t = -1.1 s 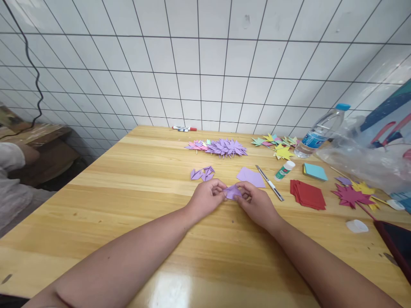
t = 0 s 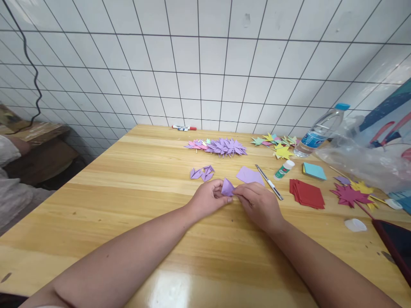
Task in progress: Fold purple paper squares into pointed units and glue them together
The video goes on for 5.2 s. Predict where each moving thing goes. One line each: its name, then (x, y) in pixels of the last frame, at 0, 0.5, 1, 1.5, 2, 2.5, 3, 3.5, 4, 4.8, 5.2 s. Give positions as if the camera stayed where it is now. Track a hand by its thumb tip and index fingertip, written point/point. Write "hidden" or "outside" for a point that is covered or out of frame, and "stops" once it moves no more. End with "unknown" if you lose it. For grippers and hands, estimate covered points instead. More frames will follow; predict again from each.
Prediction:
purple folded pointed paper unit: (227, 188) (227, 190) (228, 192) (229, 191) (231, 191) (230, 196) stops
left hand: (234, 199)/(232, 191) (234, 198)/(232, 193) (231, 199)/(234, 193) (230, 198)/(234, 187) (234, 199)/(231, 198) (232, 203)/(227, 206) (234, 198)/(231, 203) (231, 198)/(229, 200) (230, 197)/(230, 198) (230, 196)/(231, 196) (231, 192)/(231, 194)
right hand: (239, 194)/(232, 194) (236, 194)/(233, 191) (234, 195)/(233, 196) (232, 196)/(232, 191) (233, 195)/(235, 195) (234, 198)/(234, 201) (239, 188)/(233, 195) (236, 195)/(238, 199) (236, 196)/(232, 189) (238, 194)/(233, 194) (240, 191)/(235, 184)

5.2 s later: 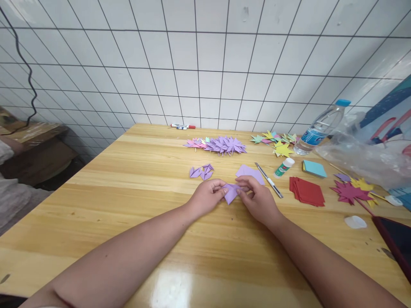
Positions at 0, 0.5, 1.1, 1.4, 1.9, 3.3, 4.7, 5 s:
left hand: (231, 190)/(231, 192) (231, 187)/(231, 190) (232, 191)/(231, 194) (232, 190)/(231, 196) (231, 187)/(229, 195) (231, 187)/(229, 193) (234, 193)/(232, 197) (236, 198)/(233, 197)
right hand: (240, 190)/(235, 183) (241, 191)/(232, 188) (239, 193)/(233, 188) (238, 193)/(234, 193) (236, 193)/(236, 193) (236, 193)/(233, 185) (237, 194)/(233, 195) (236, 194)/(233, 194)

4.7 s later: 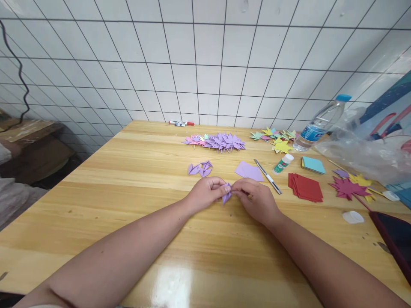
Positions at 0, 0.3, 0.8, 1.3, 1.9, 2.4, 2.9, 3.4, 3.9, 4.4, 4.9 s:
purple folded pointed paper unit: (227, 193) (225, 187) (226, 189) (224, 186) (225, 188) (226, 186) (227, 193) (234, 194) (230, 192) (228, 193) (224, 185)
left hand: (233, 190)/(230, 193) (234, 195)/(232, 193) (234, 196)/(229, 198) (231, 191)/(231, 194) (232, 190)/(228, 191) (232, 187)/(228, 190) (232, 195)/(227, 199) (235, 191)/(232, 201) (234, 191)/(230, 193) (231, 186)/(227, 191) (226, 179)/(223, 184)
right hand: (235, 191)/(231, 192) (235, 191)/(231, 191) (234, 192)/(231, 191) (236, 191)/(228, 191) (231, 193)/(232, 195) (233, 189)/(230, 192) (233, 191)/(232, 192) (236, 185)/(236, 190) (233, 187)/(233, 181) (232, 191)/(230, 195) (232, 189)/(233, 199)

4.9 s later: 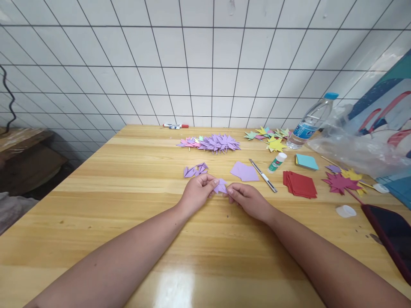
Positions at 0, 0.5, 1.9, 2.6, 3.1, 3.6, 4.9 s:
purple folded pointed paper unit: (220, 187) (222, 189) (226, 200) (226, 201) (220, 191) (194, 169) (194, 169)
purple paper square: hidden hidden hidden hidden (243, 170) (243, 171) (224, 188)
left hand: (222, 180)/(219, 185) (222, 181)/(221, 185) (226, 191)/(225, 200) (225, 196)/(226, 200) (218, 186)/(222, 185) (185, 164)/(183, 162) (223, 184)/(223, 195)
right hand: (228, 190)/(229, 199) (227, 192)/(227, 200) (228, 191)/(228, 192) (229, 194)/(229, 197) (245, 182)/(242, 169) (246, 178)/(245, 180) (230, 203)/(222, 203)

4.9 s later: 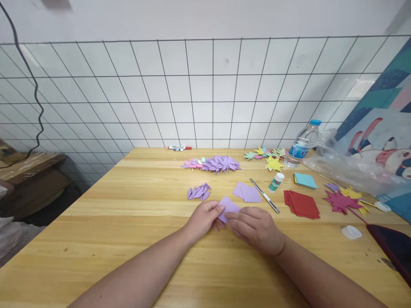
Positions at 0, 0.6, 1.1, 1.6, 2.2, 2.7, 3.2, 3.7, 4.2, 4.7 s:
left hand: (226, 205)/(227, 217) (229, 211)/(228, 217) (231, 215)/(230, 219) (230, 215)/(229, 223) (229, 215)/(227, 226) (232, 220)/(221, 227) (229, 217)/(224, 226) (228, 215)/(224, 222) (229, 211)/(224, 219) (229, 214)/(223, 223)
right hand: (234, 225)/(227, 225) (235, 214)/(234, 215) (235, 210)/(235, 212) (235, 210)/(234, 203) (233, 210)/(232, 213) (233, 211)/(232, 215) (231, 217)/(230, 211) (231, 216)/(238, 218) (238, 204)/(241, 210) (230, 212)/(231, 216)

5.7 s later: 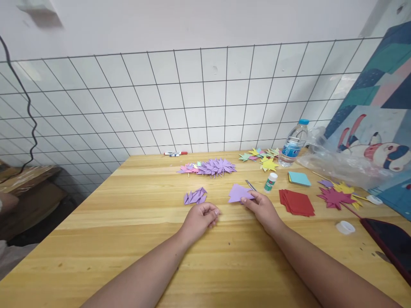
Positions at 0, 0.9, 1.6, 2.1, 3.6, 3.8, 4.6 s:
purple paper square: (240, 195) (230, 211) (230, 213) (229, 211) (227, 212) (226, 211) (230, 210)
left hand: (222, 211)/(219, 215) (223, 212)/(227, 215) (225, 217)/(227, 215) (224, 222)/(227, 217) (222, 219)/(222, 226) (222, 220)/(221, 228) (226, 227)/(228, 224)
right hand: (241, 198)/(242, 201) (233, 214)/(230, 215) (234, 214)/(229, 214) (234, 216)/(226, 207) (229, 221)/(228, 222) (228, 219)/(230, 221) (232, 213)/(239, 217)

